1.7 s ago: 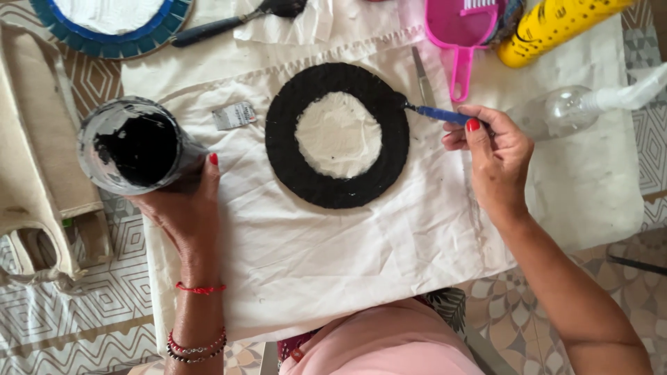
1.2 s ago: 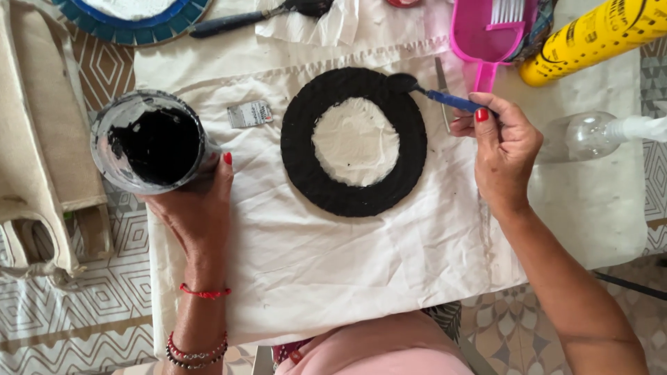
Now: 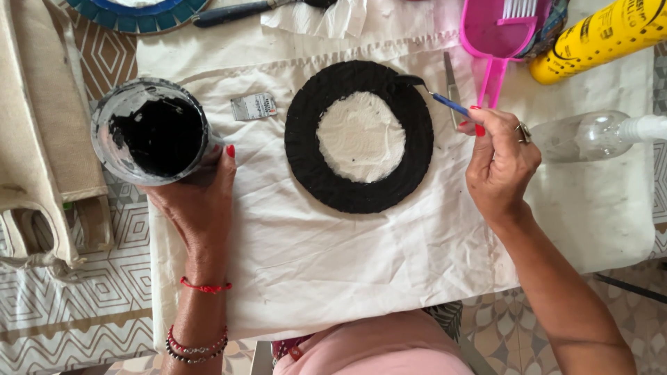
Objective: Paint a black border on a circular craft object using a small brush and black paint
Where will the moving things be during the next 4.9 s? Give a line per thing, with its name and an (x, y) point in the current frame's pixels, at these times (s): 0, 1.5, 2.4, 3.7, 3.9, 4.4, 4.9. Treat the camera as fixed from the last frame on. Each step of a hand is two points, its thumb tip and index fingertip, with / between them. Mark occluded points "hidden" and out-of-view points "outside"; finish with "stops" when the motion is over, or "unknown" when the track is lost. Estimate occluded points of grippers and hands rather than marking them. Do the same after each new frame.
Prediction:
small blue-handled spoon: (442, 100) (445, 100) (427, 95) (402, 86) (405, 78) (411, 80) (442, 89)
left hand: (226, 151)/(143, 151) (223, 151)/(141, 150) (225, 150)/(140, 151) (229, 146)/(128, 145) (234, 146)/(135, 146) (230, 149)/(133, 148) (226, 150)/(145, 150)
right hand: (484, 121)/(468, 114) (479, 124)/(467, 113) (462, 119)/(453, 106) (439, 99)/(425, 91) (438, 94)/(425, 85) (444, 91)/(431, 84) (485, 98)/(470, 88)

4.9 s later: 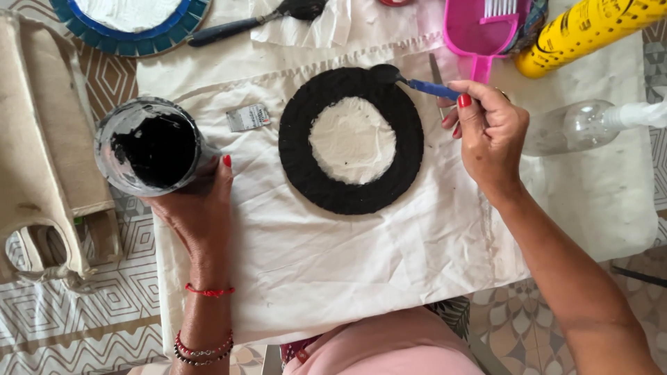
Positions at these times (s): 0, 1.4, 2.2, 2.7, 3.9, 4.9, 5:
plastic cup of black paint: (151, 148) (148, 152) (149, 149) (151, 149) (162, 146) stops
small blue-handled spoon: (427, 87) (467, 121) (451, 118) (446, 127) (417, 79) (330, 101) (332, 91)
left hand: (224, 158)/(147, 163) (221, 160)/(135, 163) (222, 160)/(133, 164) (221, 160)/(132, 162) (226, 158)/(125, 167) (225, 157)/(111, 159) (225, 157)/(111, 158)
right hand: (469, 94)/(455, 85) (509, 130)/(495, 121) (492, 128)/(480, 119) (488, 133)/(474, 124) (457, 82)/(444, 73) (369, 94)/(354, 89) (372, 81)/(358, 77)

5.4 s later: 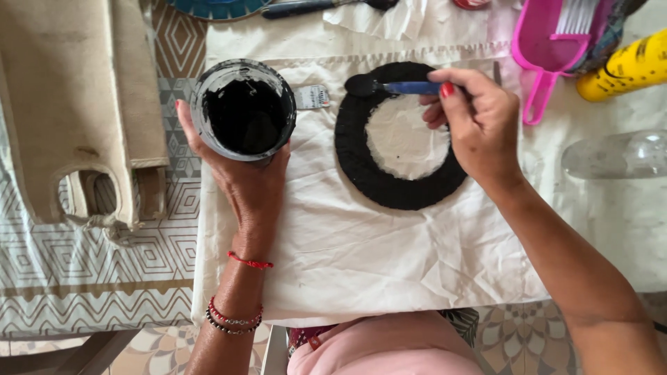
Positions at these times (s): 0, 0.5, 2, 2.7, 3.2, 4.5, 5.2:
plastic cup of black paint: (244, 111) (254, 113) (296, 136) (290, 120) (236, 109) stops
small blue-handled spoon: (402, 87) (395, 80) (301, 148) (368, 112) (419, 88) (414, 85) (411, 93)
left hand: (284, 138)/(181, 110) (289, 136)/(184, 112) (287, 138)/(221, 119) (278, 141)/(214, 117) (275, 137)/(164, 127) (276, 145)/(170, 124) (277, 143)/(172, 122)
right hand: (448, 84)/(433, 76) (441, 65)/(422, 66) (319, 155)/(308, 139) (434, 101)/(414, 99) (464, 89)/(456, 82) (458, 86)/(446, 80) (460, 90)/(447, 85)

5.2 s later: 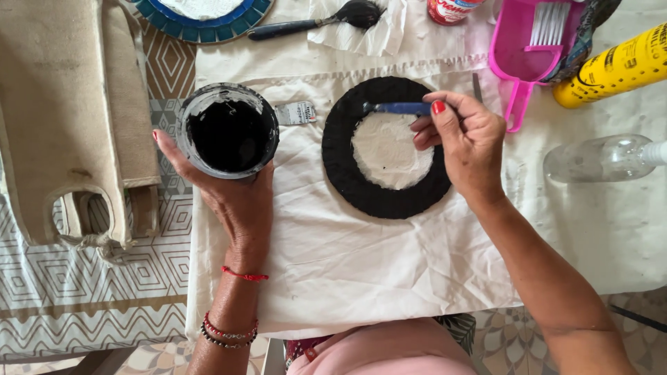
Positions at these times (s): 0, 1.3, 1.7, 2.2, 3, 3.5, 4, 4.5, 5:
small blue-handled spoon: (392, 107) (445, 81) (483, 89) (466, 88) (373, 158) (368, 164) (370, 163) (376, 161) (386, 173)
right hand: (437, 103)/(426, 99) (492, 81)/(477, 77) (528, 82)/(514, 80) (511, 87)/(500, 84) (411, 171)/(401, 157) (410, 170)/(400, 159) (414, 152)/(402, 150) (418, 145)/(405, 143) (425, 154)/(413, 154)

